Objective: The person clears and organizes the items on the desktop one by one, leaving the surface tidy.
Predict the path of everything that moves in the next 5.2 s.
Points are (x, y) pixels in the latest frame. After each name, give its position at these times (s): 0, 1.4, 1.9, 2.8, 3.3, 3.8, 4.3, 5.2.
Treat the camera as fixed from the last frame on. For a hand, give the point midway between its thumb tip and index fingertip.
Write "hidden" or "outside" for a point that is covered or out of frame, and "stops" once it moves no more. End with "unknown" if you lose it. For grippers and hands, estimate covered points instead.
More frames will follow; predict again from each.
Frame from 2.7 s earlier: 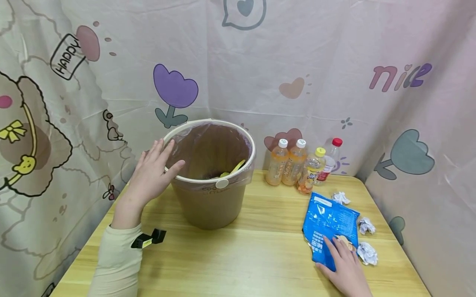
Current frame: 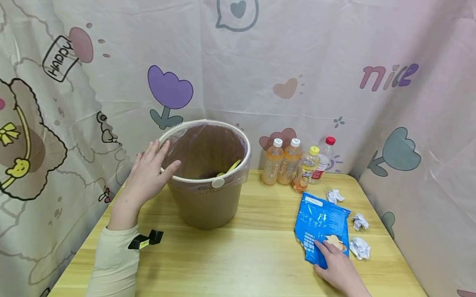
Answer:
blue snack bag: (322, 228) (323, 219) (328, 216) (326, 189) (317, 174) (302, 161) (286, 149) (239, 156)
right hand: (311, 258) (320, 236) (328, 229) (329, 200) (319, 186) (307, 171) (292, 161) (244, 170)

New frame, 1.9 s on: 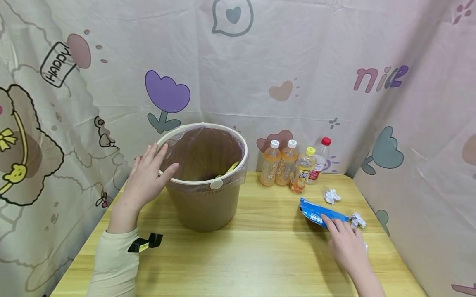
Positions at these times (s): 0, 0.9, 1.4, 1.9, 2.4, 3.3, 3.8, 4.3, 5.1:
blue snack bag: (325, 215) (322, 188) (314, 174) (298, 162) (282, 150) (236, 157) (220, 157) (214, 156) (217, 175)
right hand: (326, 228) (325, 199) (315, 185) (303, 171) (289, 161) (242, 170) (227, 172) (223, 172) (228, 172)

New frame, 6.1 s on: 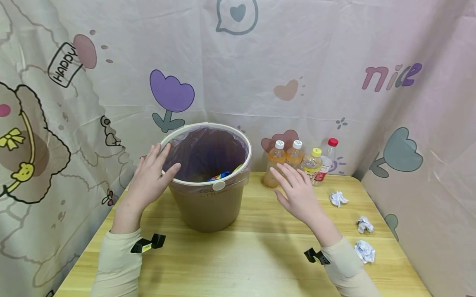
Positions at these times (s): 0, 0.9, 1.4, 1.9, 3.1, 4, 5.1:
crumpled white paper ball: (364, 252) (364, 252) (364, 252) (364, 252) (355, 251) (344, 240) (331, 224)
right hand: (270, 182) (326, 206) (352, 227) (362, 241) (353, 251) (342, 242) (328, 225)

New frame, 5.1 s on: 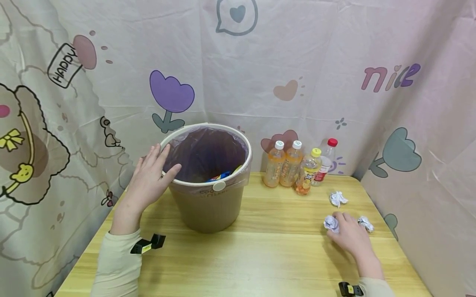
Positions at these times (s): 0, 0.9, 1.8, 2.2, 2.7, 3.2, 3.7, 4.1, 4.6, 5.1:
crumpled white paper ball: (332, 224) (304, 196) (284, 173) (273, 166) (260, 158) (245, 148) (230, 144) (213, 175) hidden hidden
right hand: (329, 225) (301, 195) (282, 172) (270, 165) (256, 156) (241, 148) (226, 146) (222, 148) (232, 152) (249, 160)

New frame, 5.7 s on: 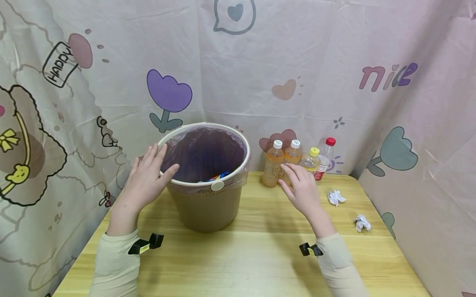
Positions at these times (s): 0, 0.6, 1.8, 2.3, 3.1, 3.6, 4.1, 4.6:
right hand: (277, 174) (308, 195) (356, 217) (359, 221) stops

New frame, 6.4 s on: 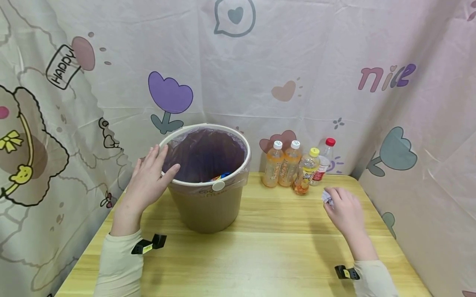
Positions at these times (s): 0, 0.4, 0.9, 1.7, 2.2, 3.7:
crumpled white paper ball: (327, 196) (314, 191) (297, 183) (278, 168) (265, 161) (223, 146)
right hand: (325, 197) (312, 190) (294, 182) (275, 166) (262, 157) (217, 142)

